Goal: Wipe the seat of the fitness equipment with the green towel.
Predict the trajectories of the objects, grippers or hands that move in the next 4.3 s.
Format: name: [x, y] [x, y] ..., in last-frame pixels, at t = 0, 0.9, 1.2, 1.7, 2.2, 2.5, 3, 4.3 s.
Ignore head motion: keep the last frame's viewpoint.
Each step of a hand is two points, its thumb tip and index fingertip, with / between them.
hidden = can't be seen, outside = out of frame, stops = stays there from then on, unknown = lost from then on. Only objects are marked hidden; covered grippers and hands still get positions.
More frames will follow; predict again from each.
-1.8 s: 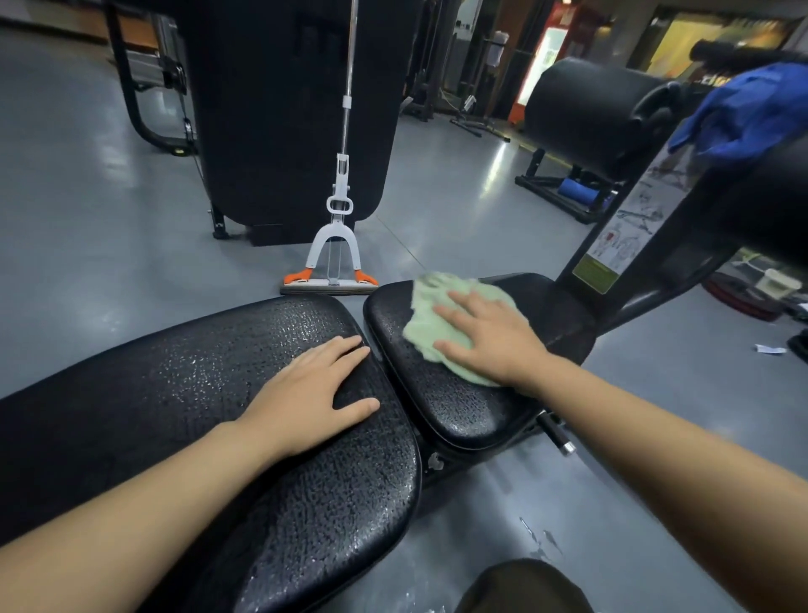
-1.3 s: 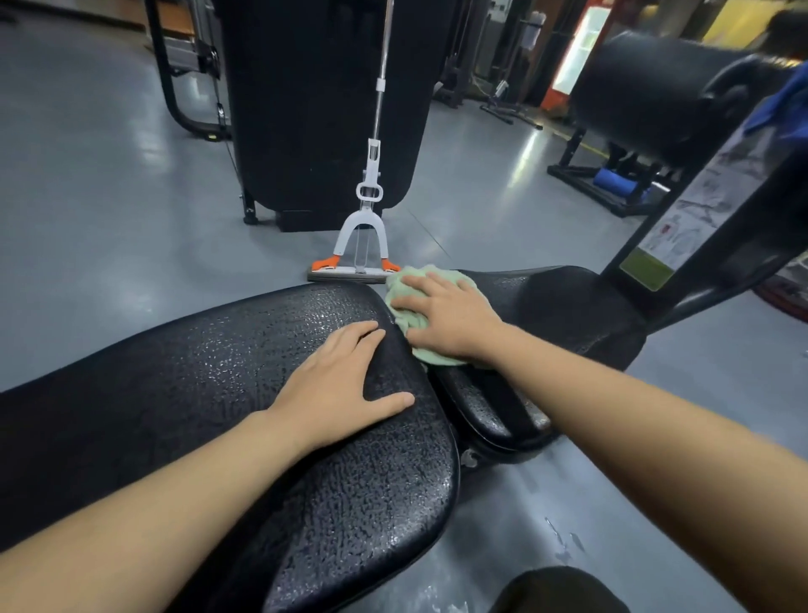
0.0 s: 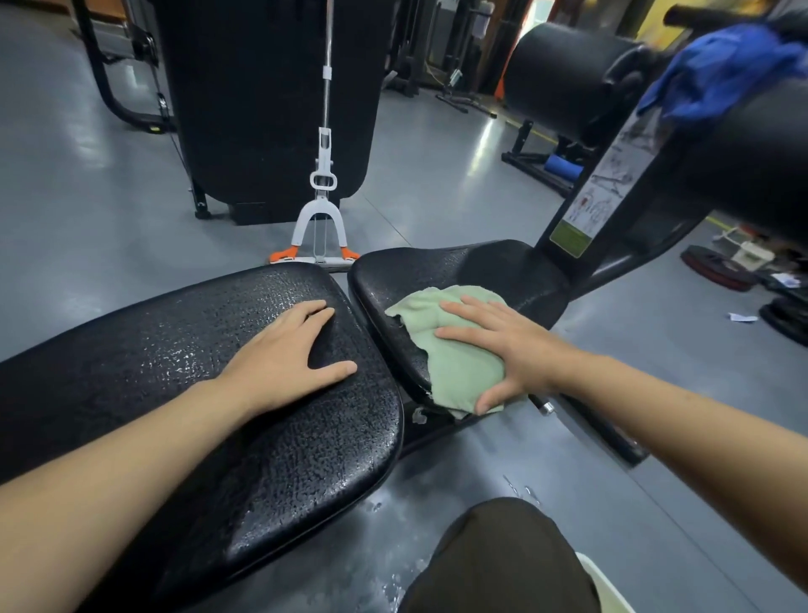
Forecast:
green towel: [454, 345] [498, 325] [525, 295] [528, 298] [461, 251] [406, 264] [392, 294] [274, 279]
left hand: [356, 362]/[332, 302] [357, 363]/[335, 303] [359, 361]/[337, 302] [357, 360]/[336, 301] [355, 356]/[339, 296] [354, 356]/[339, 294] [315, 374]/[305, 311] [203, 427]/[211, 347]
right hand: [470, 408]/[437, 327] [498, 369]/[483, 306] [509, 300]/[511, 266] [493, 284]/[537, 274] [443, 234]/[459, 250] [378, 254]/[385, 248] [366, 308]/[364, 285] [270, 295]/[264, 273]

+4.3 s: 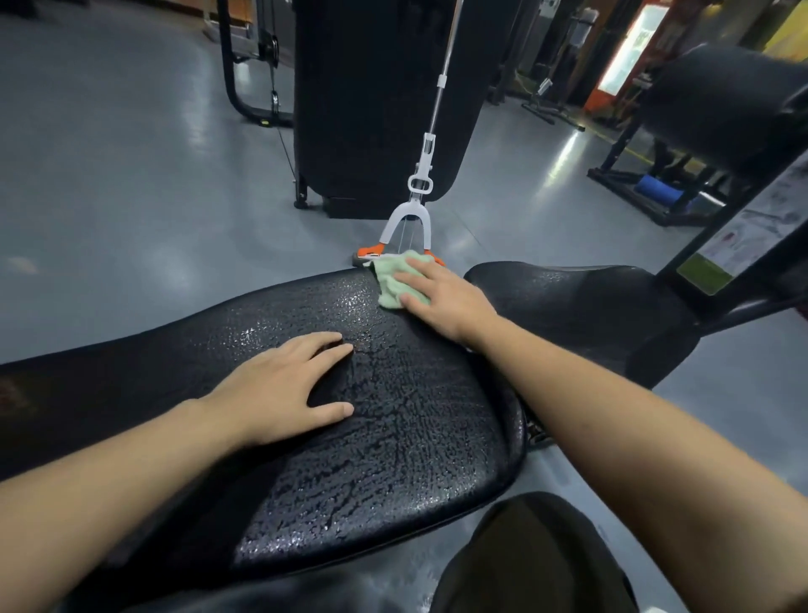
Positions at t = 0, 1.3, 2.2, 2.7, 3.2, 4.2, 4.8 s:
green towel: [404, 279] [392, 269] [368, 279] [348, 426] [375, 333] [445, 369] [355, 453]
left hand: [358, 409]/[355, 335] [331, 400]/[334, 335] [295, 419]/[300, 346] [278, 434]/[280, 356] [274, 445]/[272, 364] [246, 479]/[254, 385] [185, 507]/[210, 399]
right hand: [401, 293]/[393, 272] [388, 284]/[378, 263] [353, 289]/[351, 261] [349, 469]/[319, 427] [364, 358]/[361, 324] [440, 386]/[434, 351] [360, 496]/[323, 449]

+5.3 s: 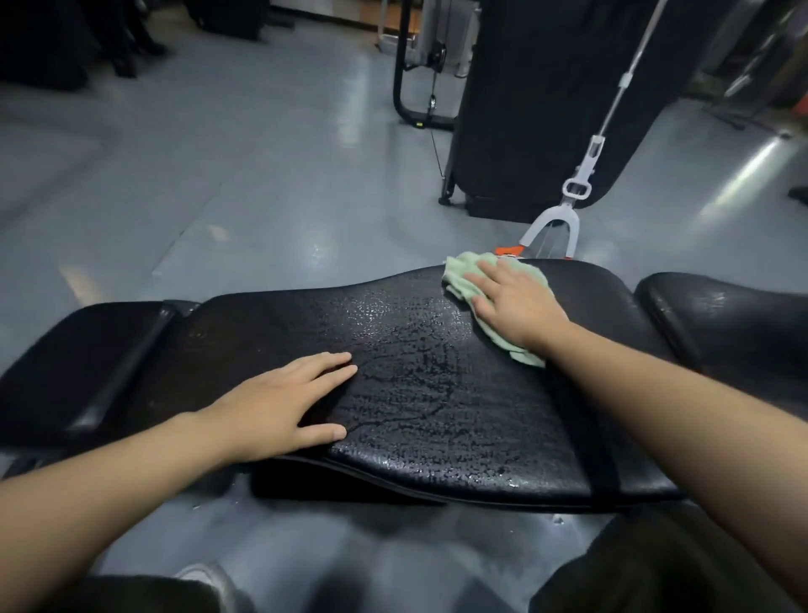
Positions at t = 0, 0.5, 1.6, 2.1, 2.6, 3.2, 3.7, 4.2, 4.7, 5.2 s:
green towel: [492, 301] [443, 395] [418, 316] [389, 379] [442, 344] [396, 415] [391, 352] [361, 331] [333, 355] [338, 311]
left hand: [348, 426]/[359, 356] [349, 416]/[361, 347] [329, 410]/[336, 339] [306, 421]/[309, 351] [287, 433]/[291, 359] [289, 433]/[293, 356] [264, 435]/[273, 360] [251, 436]/[257, 357] [242, 440]/[252, 357] [237, 436]/[248, 353]
right hand: [474, 294]/[469, 278] [439, 424]/[411, 396] [405, 319]/[391, 303] [378, 405]/[356, 380] [414, 352]/[407, 332] [386, 448]/[362, 415] [350, 360]/[354, 326] [330, 337]/[323, 317] [309, 372]/[296, 348] [309, 307]/[304, 294]

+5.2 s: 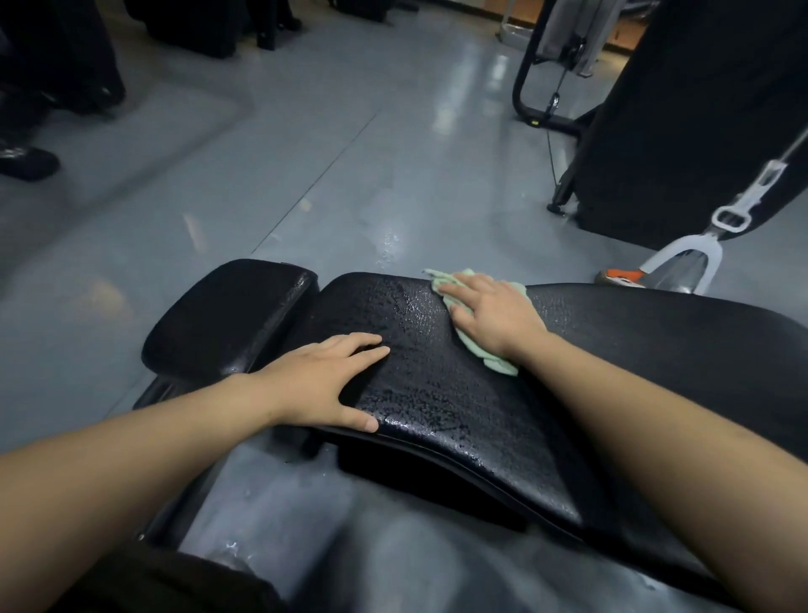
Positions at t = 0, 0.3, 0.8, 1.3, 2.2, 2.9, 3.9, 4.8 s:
green towel: [477, 313] [472, 324] [437, 384] [443, 315] [408, 305] [368, 314] [337, 377] [297, 375]
left hand: [380, 423]/[393, 340] [378, 426]/[387, 340] [338, 422]/[353, 346] [332, 415]/[348, 345] [324, 412]/[346, 344] [294, 416]/[317, 350] [244, 414]/[261, 350] [241, 406]/[244, 335]
right hand: [452, 304]/[441, 288] [441, 333]/[434, 305] [412, 399]/[398, 365] [407, 311]/[408, 284] [380, 291]/[376, 270] [348, 325]/[335, 302] [321, 450]/[312, 368] [269, 414]/[264, 368]

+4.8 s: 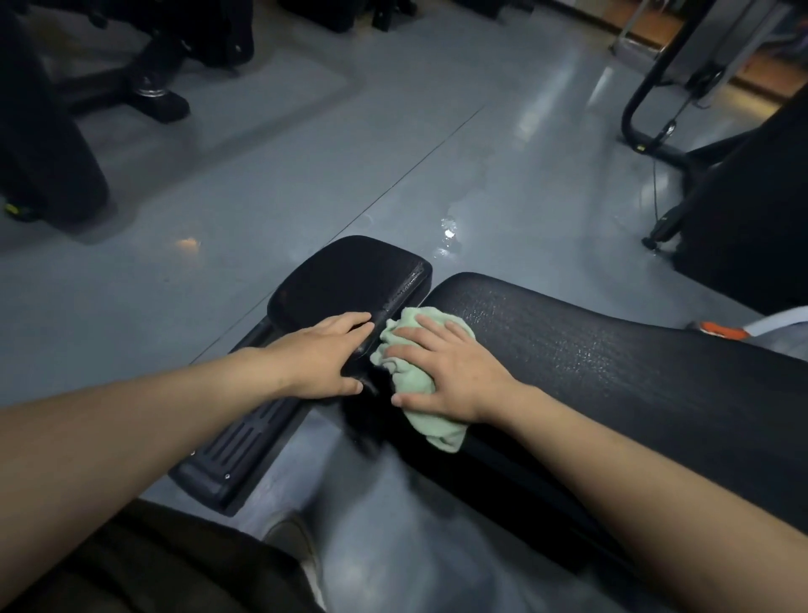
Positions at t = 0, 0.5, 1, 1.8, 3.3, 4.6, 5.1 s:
green towel: [423, 367] [463, 296] [513, 309] [420, 356] [561, 430] [722, 539] outside
left hand: [365, 384]/[373, 314] [385, 385]/[395, 313] [372, 384]/[380, 311] [355, 387]/[370, 312] [485, 463]/[515, 379] [673, 579]/[729, 484] outside
right hand: [396, 399]/[387, 351] [443, 278]/[461, 268] [494, 287]/[514, 289] [383, 396]/[387, 353] [530, 475]/[554, 392] outside/[704, 510] outside

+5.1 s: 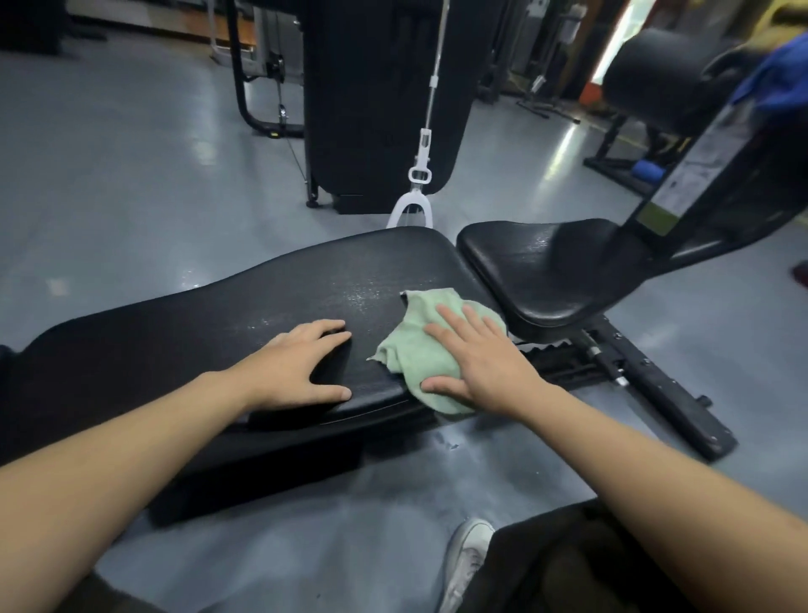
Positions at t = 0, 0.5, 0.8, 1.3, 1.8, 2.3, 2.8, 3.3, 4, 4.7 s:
green towel: [436, 344] [460, 318] [440, 288] [442, 286] [469, 346] [437, 278] [391, 244] [343, 257] [268, 351] [229, 296]
left hand: [353, 394]/[350, 328] [349, 385]/[351, 325] [344, 377]/[352, 321] [344, 371]/[351, 321] [337, 383]/[346, 329] [312, 347]/[317, 301] [272, 324]/[274, 286] [233, 336]/[235, 298] [203, 364]/[202, 320] [173, 353]/[164, 310]
right hand: [421, 378]/[428, 324] [439, 320]/[469, 298] [424, 286]/[455, 278] [429, 289]/[460, 279] [445, 346]/[482, 318] [416, 277]/[444, 263] [379, 234]/[392, 226] [317, 258]/[332, 242] [253, 385]/[243, 345] [204, 290]/[221, 280]

